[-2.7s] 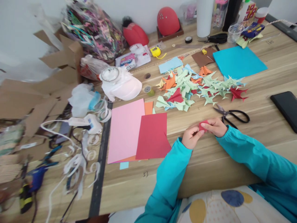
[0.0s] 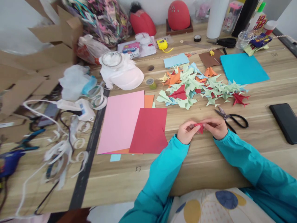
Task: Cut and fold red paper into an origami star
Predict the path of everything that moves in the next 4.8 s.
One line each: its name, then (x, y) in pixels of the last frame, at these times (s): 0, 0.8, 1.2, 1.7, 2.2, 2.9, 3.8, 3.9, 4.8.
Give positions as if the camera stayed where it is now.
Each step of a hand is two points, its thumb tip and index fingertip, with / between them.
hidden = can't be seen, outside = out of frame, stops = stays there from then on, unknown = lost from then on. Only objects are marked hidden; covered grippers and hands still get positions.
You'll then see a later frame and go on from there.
left hand: (202, 127)/(199, 126) (200, 126)/(200, 130) (200, 127)/(200, 131) (200, 127)/(200, 130) (200, 127)/(199, 129) (199, 126)/(197, 131) (204, 130)/(198, 123) (202, 128)/(198, 122) (198, 126)/(198, 119)
right hand: (203, 125)/(200, 122) (201, 127)/(201, 127) (202, 126)/(202, 128) (201, 127)/(202, 129) (201, 126)/(203, 128) (202, 125)/(204, 128) (204, 123)/(202, 128) (204, 124)/(202, 128) (202, 125)/(203, 122)

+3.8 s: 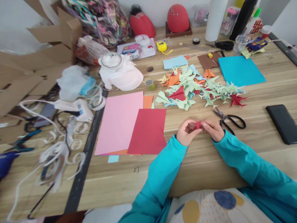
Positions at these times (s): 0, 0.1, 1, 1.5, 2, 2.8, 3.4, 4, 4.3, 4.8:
small folded red origami paper: (198, 126) (197, 124) (198, 127) (198, 129) (199, 131) (198, 129) (199, 130) (199, 130) (200, 130) (199, 132)
left hand: (202, 130)/(197, 123) (200, 129)/(196, 122) (197, 126)/(196, 120) (198, 127)/(197, 123) (199, 128)/(198, 126) (197, 126)/(197, 123) (200, 128)/(198, 126) (200, 128)/(199, 129) stops

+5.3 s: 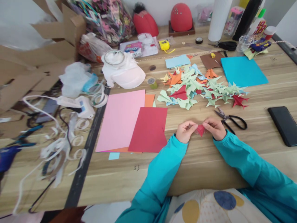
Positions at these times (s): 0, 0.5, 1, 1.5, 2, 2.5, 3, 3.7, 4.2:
left hand: (200, 126)/(198, 128) (201, 129)/(199, 123) (196, 123)/(197, 125) (196, 125)/(196, 117) (201, 130)/(200, 121) (201, 129)/(198, 124) (198, 128)/(198, 128) stops
right hand: (203, 124)/(204, 128) (203, 122)/(205, 127) (200, 128)/(201, 127) (202, 124)/(203, 119) (203, 123)/(204, 119) (203, 122)/(204, 120) (203, 124)/(201, 121) (202, 127)/(201, 129) (203, 124)/(202, 129)

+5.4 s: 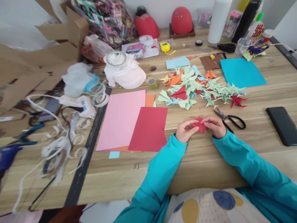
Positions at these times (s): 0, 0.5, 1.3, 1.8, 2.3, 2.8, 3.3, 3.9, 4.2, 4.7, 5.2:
small folded red origami paper: (200, 125) (199, 124) (198, 123) (197, 125) (198, 126) (199, 127) (199, 128) (199, 128) (200, 130) (199, 132) (199, 133)
left hand: (200, 128)/(200, 122) (197, 124)/(196, 122) (199, 127)/(196, 117) (195, 124)/(195, 119) (196, 126)/(198, 119) (200, 128)/(201, 124) (198, 128)/(201, 124) (197, 127)/(199, 122) (198, 126)/(199, 124) (199, 127)/(201, 125) (200, 128)/(202, 125)
right hand: (204, 123)/(201, 123) (201, 127)/(200, 124) (201, 130)/(200, 118) (199, 133)/(197, 116) (201, 132)/(197, 118) (203, 130)/(198, 118) (201, 130)/(199, 119) (202, 127)/(201, 124) (200, 126)/(201, 125) (198, 129)/(199, 128) (198, 131)/(200, 130)

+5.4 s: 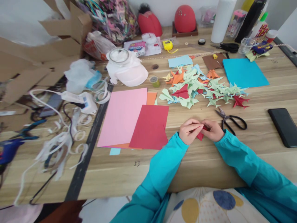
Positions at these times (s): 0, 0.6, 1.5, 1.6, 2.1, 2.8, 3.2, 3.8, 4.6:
small folded red origami paper: (201, 133) (203, 126) (200, 131) (200, 130) (203, 125) (204, 126) (203, 127) (203, 129) (202, 131)
left hand: (202, 128)/(205, 126) (197, 122)/(200, 120) (199, 124)/(201, 121) (196, 122)/(198, 119) (198, 121)/(201, 122) (202, 125)/(202, 125) (202, 126)/(202, 124) (202, 126)/(203, 123) (203, 129)/(204, 124)
right hand: (199, 130)/(200, 129) (202, 124)/(204, 123) (198, 129)/(201, 129) (199, 128)/(201, 128) (202, 123)/(203, 121) (202, 125)/(204, 124) (202, 125)/(204, 123) (201, 127)/(203, 125) (199, 131)/(201, 129)

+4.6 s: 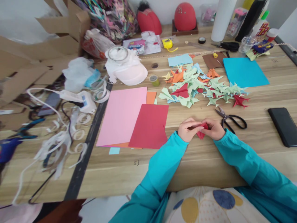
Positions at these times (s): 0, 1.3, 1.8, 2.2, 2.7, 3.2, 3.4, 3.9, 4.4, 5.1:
small folded red origami paper: (202, 130) (202, 130) (201, 132) (201, 133) (200, 126) (197, 123) (198, 124) (199, 127) stops
left hand: (203, 128)/(204, 124) (202, 128)/(202, 123) (202, 127)/(203, 124) (200, 126)/(201, 122) (199, 123)/(199, 120) (197, 121)/(196, 118) (198, 122)/(196, 119) (201, 125)/(200, 121) (201, 125)/(199, 121) (202, 125)/(201, 124)
right hand: (199, 130)/(201, 129) (199, 129)/(200, 127) (198, 130)/(201, 130) (198, 131)/(200, 131) (203, 125)/(200, 124) (203, 123)/(201, 124) (202, 124)/(201, 125) (201, 126)/(202, 127) (201, 126)/(202, 126) (200, 128)/(203, 129)

